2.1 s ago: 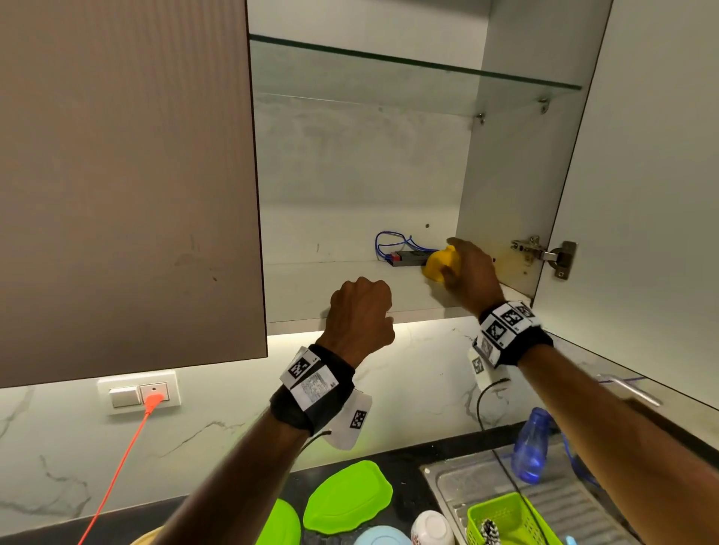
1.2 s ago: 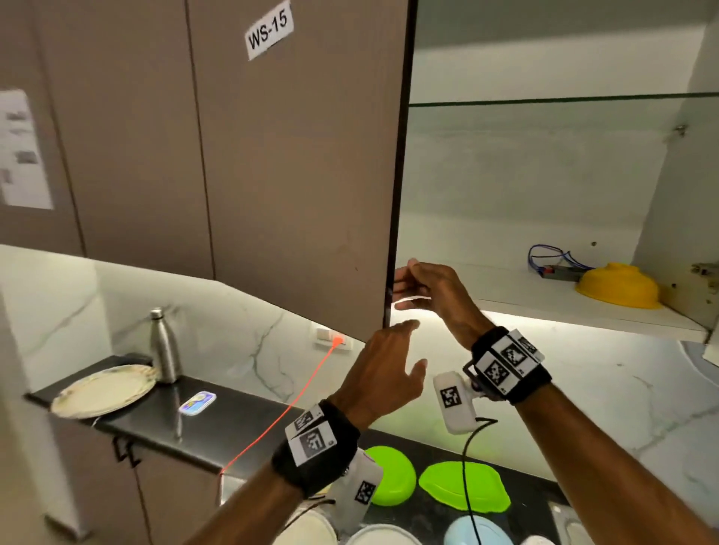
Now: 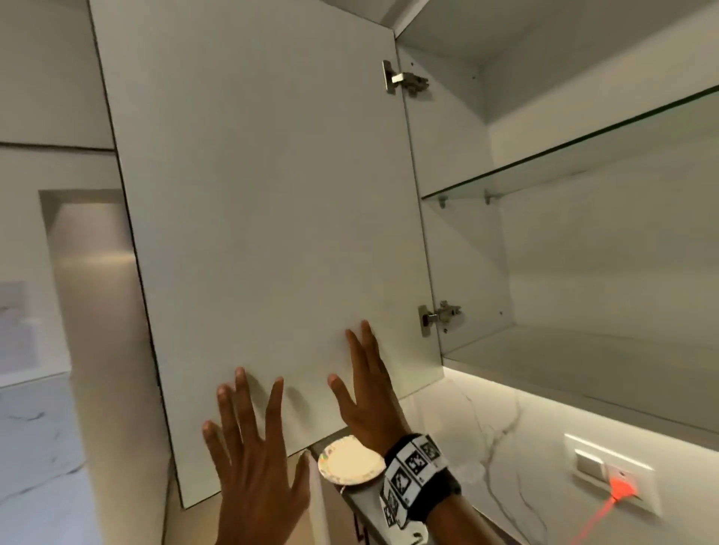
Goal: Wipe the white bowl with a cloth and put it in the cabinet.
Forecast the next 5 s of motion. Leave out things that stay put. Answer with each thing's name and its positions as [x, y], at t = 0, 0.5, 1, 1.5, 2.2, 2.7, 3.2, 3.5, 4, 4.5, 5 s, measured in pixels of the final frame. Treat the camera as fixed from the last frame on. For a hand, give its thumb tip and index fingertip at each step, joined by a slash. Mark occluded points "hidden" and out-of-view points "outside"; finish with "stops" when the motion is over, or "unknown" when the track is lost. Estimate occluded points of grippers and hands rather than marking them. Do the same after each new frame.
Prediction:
brown cabinet door with white inside: [270, 230] [297, 226] [300, 230] [292, 248] [292, 248] hidden hidden hidden hidden hidden hidden
left hand: [312, 467]/[282, 389] [316, 404]/[283, 366] [328, 395]/[286, 368] [338, 409]/[297, 369] outside outside outside outside unknown
right hand: [333, 375]/[353, 331] [345, 370]/[364, 323] [356, 375]/[371, 327] [382, 412]/[383, 375] outside unknown

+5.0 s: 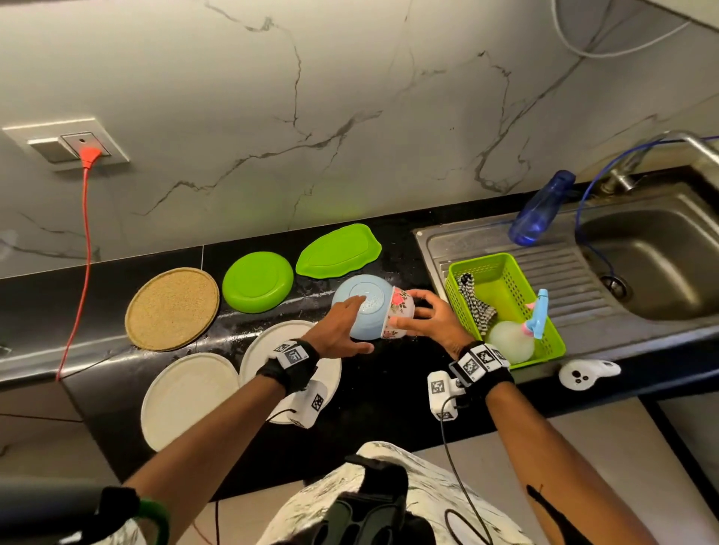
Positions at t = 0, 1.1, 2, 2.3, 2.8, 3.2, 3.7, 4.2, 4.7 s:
white floral bowl: [399, 312] [396, 284] [379, 286] [383, 298] [379, 313] [383, 292] [373, 306] [370, 303] [349, 270]
black and white checkered cloth: [475, 303] hidden [463, 282] [463, 283] [478, 256] [451, 258] [387, 277] [388, 269] [390, 282]
left hand: [369, 344]/[358, 295] [400, 310]/[384, 261] [392, 307]/[386, 260] [389, 314]/[392, 268] [374, 304]/[373, 297] [364, 290]/[371, 282] [360, 298]/[372, 289] [347, 297]/[362, 283] [316, 273]/[329, 259]
right hand: [392, 328]/[404, 299] [440, 292]/[439, 276] [454, 287]/[461, 297] [456, 290]/[461, 301] [485, 263]/[493, 268] [450, 250]/[451, 243] [388, 290]/[372, 265] [387, 282]/[377, 261] [390, 289]/[386, 273]

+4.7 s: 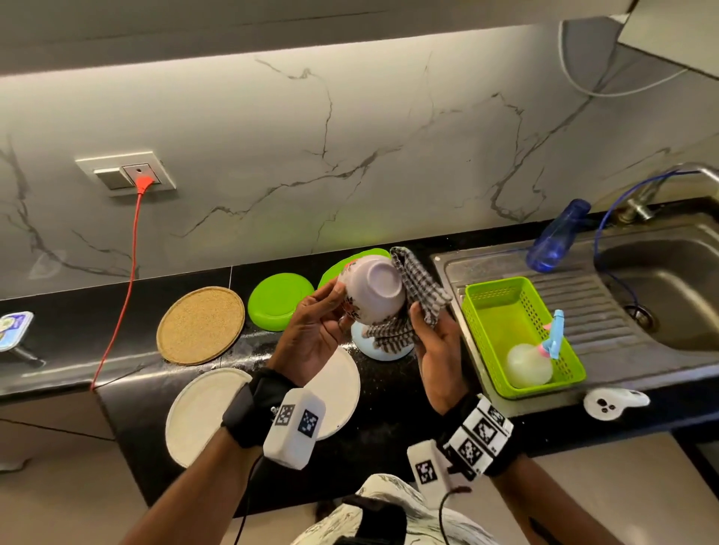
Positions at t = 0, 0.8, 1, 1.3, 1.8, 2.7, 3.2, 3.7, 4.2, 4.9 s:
white floral bowl: [372, 288] [363, 289] [371, 287] [354, 264] [379, 301] [337, 271] [330, 271] [370, 297] [371, 308] [347, 264]
black and white checkered cloth: [412, 298] [397, 304] [406, 289] [384, 285] [380, 272] [375, 281] [366, 285] [372, 260] [381, 274] [364, 324]
left hand: [344, 287]/[355, 275] [354, 288]/[365, 281] [361, 284]/[371, 278] [351, 262]/[366, 260] [381, 300]/[389, 275] [326, 272]/[339, 251] [335, 282]/[344, 262] [366, 299]/[373, 277] [371, 315]/[378, 297] [356, 290]/[361, 265]
right hand: [413, 303]/[408, 289] [392, 319]/[388, 303] [398, 304]/[394, 289] [374, 319]/[374, 278] [382, 297]/[382, 254] [372, 295]/[364, 280] [363, 321]/[361, 286] [379, 274]/[364, 262] [385, 281]/[369, 280] [379, 306]/[366, 299]

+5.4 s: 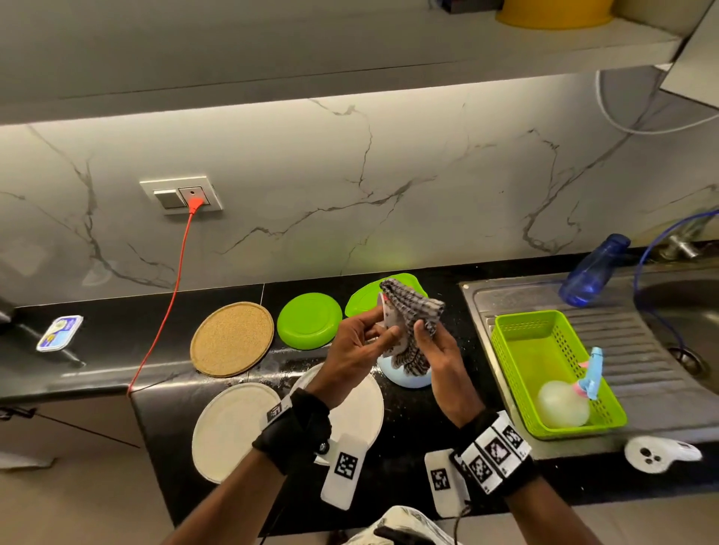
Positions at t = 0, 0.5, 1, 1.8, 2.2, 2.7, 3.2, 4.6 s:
white floral bowl: [393, 323] [409, 343] [409, 347] [388, 337] [374, 330] [384, 319] [377, 326] [391, 342]
black and white checkered cloth: [413, 318] [433, 338] [441, 324] [418, 327] [407, 330] [421, 318] [407, 329] [415, 298]
left hand: [401, 328]/[406, 310] [418, 370]/[426, 347] [425, 384]/[404, 318] [417, 371]/[395, 302] [385, 363]/[384, 305] [408, 355]/[390, 282] [403, 362]/[389, 287] [399, 363]/[407, 317]
right hand: [415, 325]/[403, 310] [444, 323]/[410, 331] [446, 331]/[419, 329] [403, 325]/[393, 323] [412, 364]/[394, 352] [427, 317]/[409, 304] [399, 340]/[379, 336] [423, 309]/[398, 295]

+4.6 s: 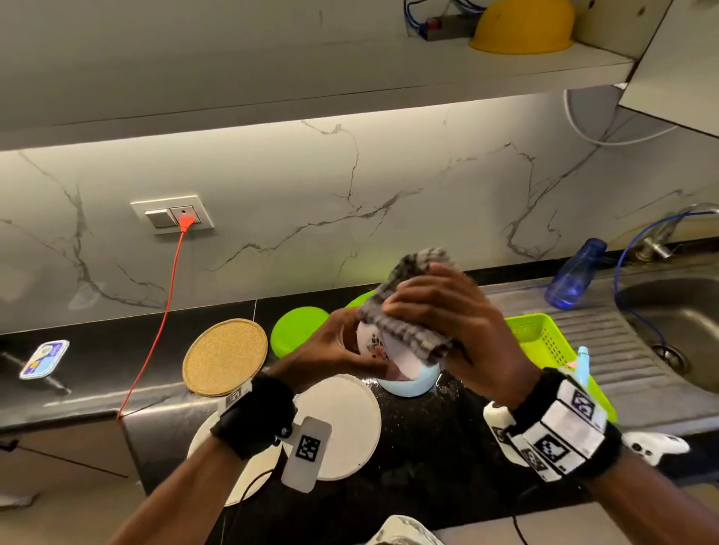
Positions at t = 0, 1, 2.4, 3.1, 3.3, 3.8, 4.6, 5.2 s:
white floral bowl: [385, 348] [377, 328] [385, 351] [395, 355] [399, 355] [386, 337] [373, 335] [382, 326]
black and white checkered cloth: [407, 303] [416, 346] [446, 372] [452, 359] [451, 332] [412, 328] [415, 343] [461, 378]
left hand: [394, 368]/[401, 323] [398, 365]/[387, 288] [399, 387]/[388, 312] [405, 398]/[404, 315] [407, 400]/[385, 290] [413, 376]/[375, 274] [399, 349]/[387, 318] [390, 316]/[392, 319]
right hand: [415, 313]/[390, 302] [409, 376]/[385, 370] [446, 356]/[425, 339] [468, 333]/[439, 328] [456, 325]/[444, 303] [413, 343]/[406, 300] [426, 353]/[402, 339] [465, 367]/[459, 353]

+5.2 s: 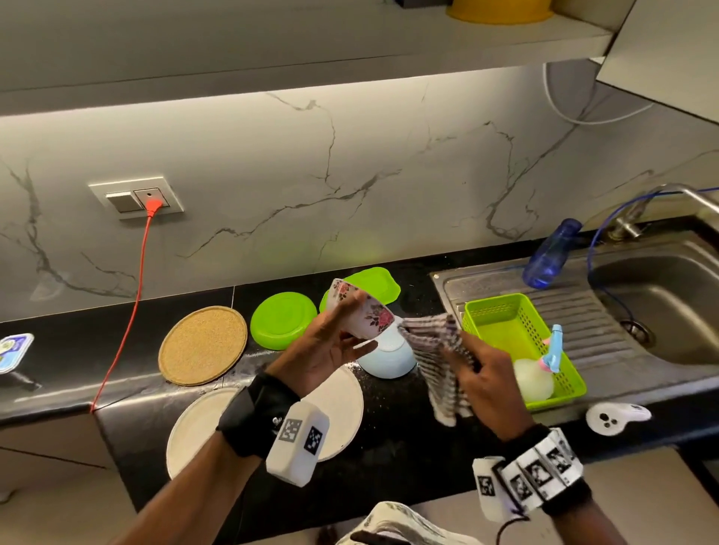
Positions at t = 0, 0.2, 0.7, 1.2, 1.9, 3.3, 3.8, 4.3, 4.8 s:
white floral bowl: [359, 310] [371, 315] [383, 324] [394, 280] outside outside [415, 0] [492, 11] [445, 5]
black and white checkered cloth: [439, 360] [494, 311] [483, 323] hidden hidden hidden hidden [476, 311] [476, 311]
left hand: [367, 300]/[371, 302] [380, 308]/[379, 309] [392, 322]/[384, 309] [404, 278]/[390, 270] [426, 72]/outside [327, 127]/[311, 74] [323, 122]/[311, 72] stops
right hand: [443, 348]/[437, 335] [494, 306]/[498, 314] [490, 345]/[489, 340] [430, 280]/[428, 266] outside outside [434, 10]/outside [512, 11]/outside outside

